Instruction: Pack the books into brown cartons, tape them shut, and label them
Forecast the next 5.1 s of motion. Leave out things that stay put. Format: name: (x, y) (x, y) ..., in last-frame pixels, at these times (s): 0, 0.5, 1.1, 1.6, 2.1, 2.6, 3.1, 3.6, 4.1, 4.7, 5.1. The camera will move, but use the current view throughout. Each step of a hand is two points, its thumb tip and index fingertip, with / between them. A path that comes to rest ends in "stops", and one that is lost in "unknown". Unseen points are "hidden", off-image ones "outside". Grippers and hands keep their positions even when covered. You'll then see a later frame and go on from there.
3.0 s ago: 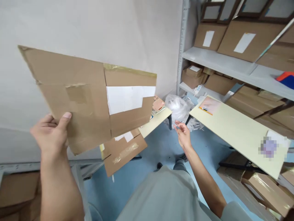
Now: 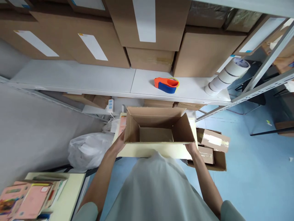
brown cardboard carton: (158, 126) (155, 128) (156, 130) (157, 129) (157, 130) (157, 133) (158, 130) (160, 129) (159, 129) (159, 134) (159, 134)
orange and blue tape dispenser: (167, 85) (167, 85) (167, 85) (167, 85) (167, 85) (167, 85) (167, 85) (167, 85) (167, 85) (166, 85) (162, 90)
left hand: (131, 131)/(137, 126) (123, 134)/(126, 125) (131, 145)/(135, 136) (133, 135)/(131, 133) (138, 131)/(127, 107) (137, 133)/(138, 125) (139, 126)/(136, 119) (140, 125)/(139, 121) (139, 125)/(138, 121) (140, 90)/(143, 83) (130, 99)/(132, 93)
right hand: (185, 131)/(180, 126) (180, 134)/(177, 127) (177, 132)/(177, 129) (184, 130)/(179, 130) (177, 135)/(177, 132) (181, 131)/(185, 125) (181, 126)/(185, 121) (179, 126)/(186, 121) (180, 126)/(184, 120) (163, 90)/(169, 82) (160, 97)/(165, 88)

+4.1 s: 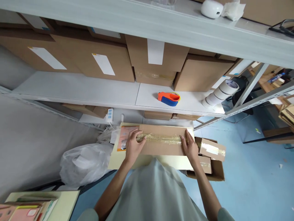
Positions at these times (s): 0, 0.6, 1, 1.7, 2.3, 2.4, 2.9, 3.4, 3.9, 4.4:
brown cardboard carton: (162, 140) (162, 145) (162, 145) (162, 145) (162, 145) (162, 145) (162, 145) (157, 140) (156, 141) (161, 140)
orange and blue tape dispenser: (169, 99) (167, 99) (164, 103) (148, 125) (136, 138) (136, 139) (143, 136) (139, 137) (135, 136) (157, 139)
left hand: (144, 137)/(143, 133) (149, 106)/(151, 99) (139, 113)/(141, 108) (120, 131)/(121, 126) (123, 133)/(130, 135) (121, 133)/(128, 136) (129, 136)/(134, 139) (138, 137)/(139, 134) (144, 139)/(144, 131) (145, 139)/(145, 133)
right hand: (182, 137)/(186, 130) (165, 103)/(171, 96) (164, 109)/(168, 101) (148, 132)/(146, 125) (129, 141)/(146, 140) (128, 141)/(147, 141) (131, 139)/(154, 140) (127, 139)/(151, 141) (124, 139)/(147, 140) (146, 140)/(168, 144)

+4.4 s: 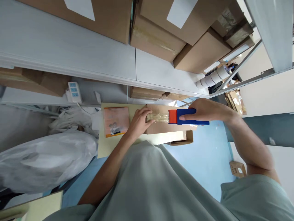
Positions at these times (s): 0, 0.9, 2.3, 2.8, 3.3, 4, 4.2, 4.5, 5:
brown cardboard carton: (164, 119) (167, 121) (168, 119) (164, 117) (162, 117) (157, 119) (160, 122) (160, 122) (155, 120)
orange and blue tape dispenser: (186, 117) (175, 122) (203, 118) (190, 118) (182, 119) (186, 105) (186, 85) (169, 72) (166, 75)
left hand: (153, 120)/(153, 113) (152, 117)/(147, 116) (152, 115)/(149, 117) (148, 114)/(143, 116) (145, 113)/(139, 113) (139, 109)/(133, 101) (166, 94)/(164, 83) (175, 81)/(176, 69) (132, 109)/(125, 104)
right hand: (178, 119)/(194, 120) (175, 122)/(179, 121) (203, 119)/(204, 121) (191, 119)/(193, 119) (182, 119)/(185, 119) (189, 107)/(190, 108) (188, 92)/(190, 87) (173, 79)/(173, 72) (174, 102)/(178, 95)

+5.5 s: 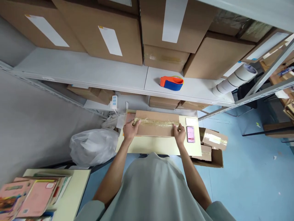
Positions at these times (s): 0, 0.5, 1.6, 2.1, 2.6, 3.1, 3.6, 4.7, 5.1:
brown cardboard carton: (157, 124) (165, 129) (164, 130) (171, 126) (174, 126) (170, 126) (169, 130) (168, 130) (168, 133)
pink book with orange edge: (130, 118) (130, 118) (130, 118) (130, 118) (130, 118) (130, 118) (130, 118) (130, 118) (133, 124)
left hand: (140, 121)/(138, 125) (136, 128)/(140, 126) (146, 128)/(144, 120) (150, 136)/(147, 129) (155, 135)/(148, 125) (159, 127)/(159, 129) (155, 141)/(149, 126) (123, 124)/(122, 122) (129, 124)/(127, 122)
right hand: (174, 124)/(176, 125) (193, 138)/(192, 135) (184, 131)/(184, 130) (190, 138)/(190, 138) (203, 134)/(204, 128) (188, 114)/(189, 115) unknown

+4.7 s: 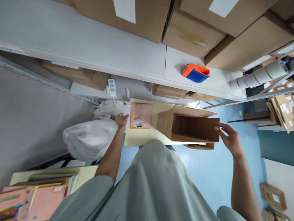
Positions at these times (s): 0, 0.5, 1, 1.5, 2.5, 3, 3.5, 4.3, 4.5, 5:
brown cardboard carton: (187, 125) (187, 128) (188, 126) (188, 124) (185, 124) (186, 122) (181, 124) (179, 128) (178, 129) (177, 122)
pink book with orange edge: (141, 116) (142, 116) (146, 113) (162, 118) (188, 126) (174, 126) stops
left hand: (129, 115)/(128, 113) (136, 115)/(132, 113) (143, 112)/(141, 111) unknown
right hand: (215, 128)/(216, 125) (211, 132)/(210, 131) (209, 136)/(210, 130) (207, 136)/(212, 122) (204, 136)/(210, 120) (216, 132)/(211, 125) (205, 123)/(203, 117) (213, 119)/(207, 119) (205, 130)/(200, 127) (204, 123)/(196, 122)

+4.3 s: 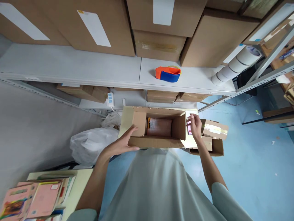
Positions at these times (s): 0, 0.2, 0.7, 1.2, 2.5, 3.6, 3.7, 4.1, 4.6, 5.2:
orange and blue tape dispenser: (168, 74) (168, 74) (168, 74) (168, 74) (168, 74) (162, 88) (159, 95) (150, 111) (145, 125) (146, 122)
left hand: (138, 146)/(138, 127) (138, 150)/(138, 128) (144, 122)/(128, 107) (138, 124)/(136, 120) (145, 123)/(146, 123) (130, 97)/(131, 91) (128, 102)/(128, 94) (127, 115)/(130, 114) (128, 120)/(132, 123) (134, 122)/(139, 125)
right hand: (191, 115)/(189, 116) (184, 128)/(183, 126) (183, 120)/(180, 121) (178, 127)/(178, 125) (181, 123)/(181, 125) (162, 95)/(166, 87) (158, 102)/(161, 94) (151, 118)/(152, 112) (144, 127)/(154, 126) (140, 123)/(157, 125)

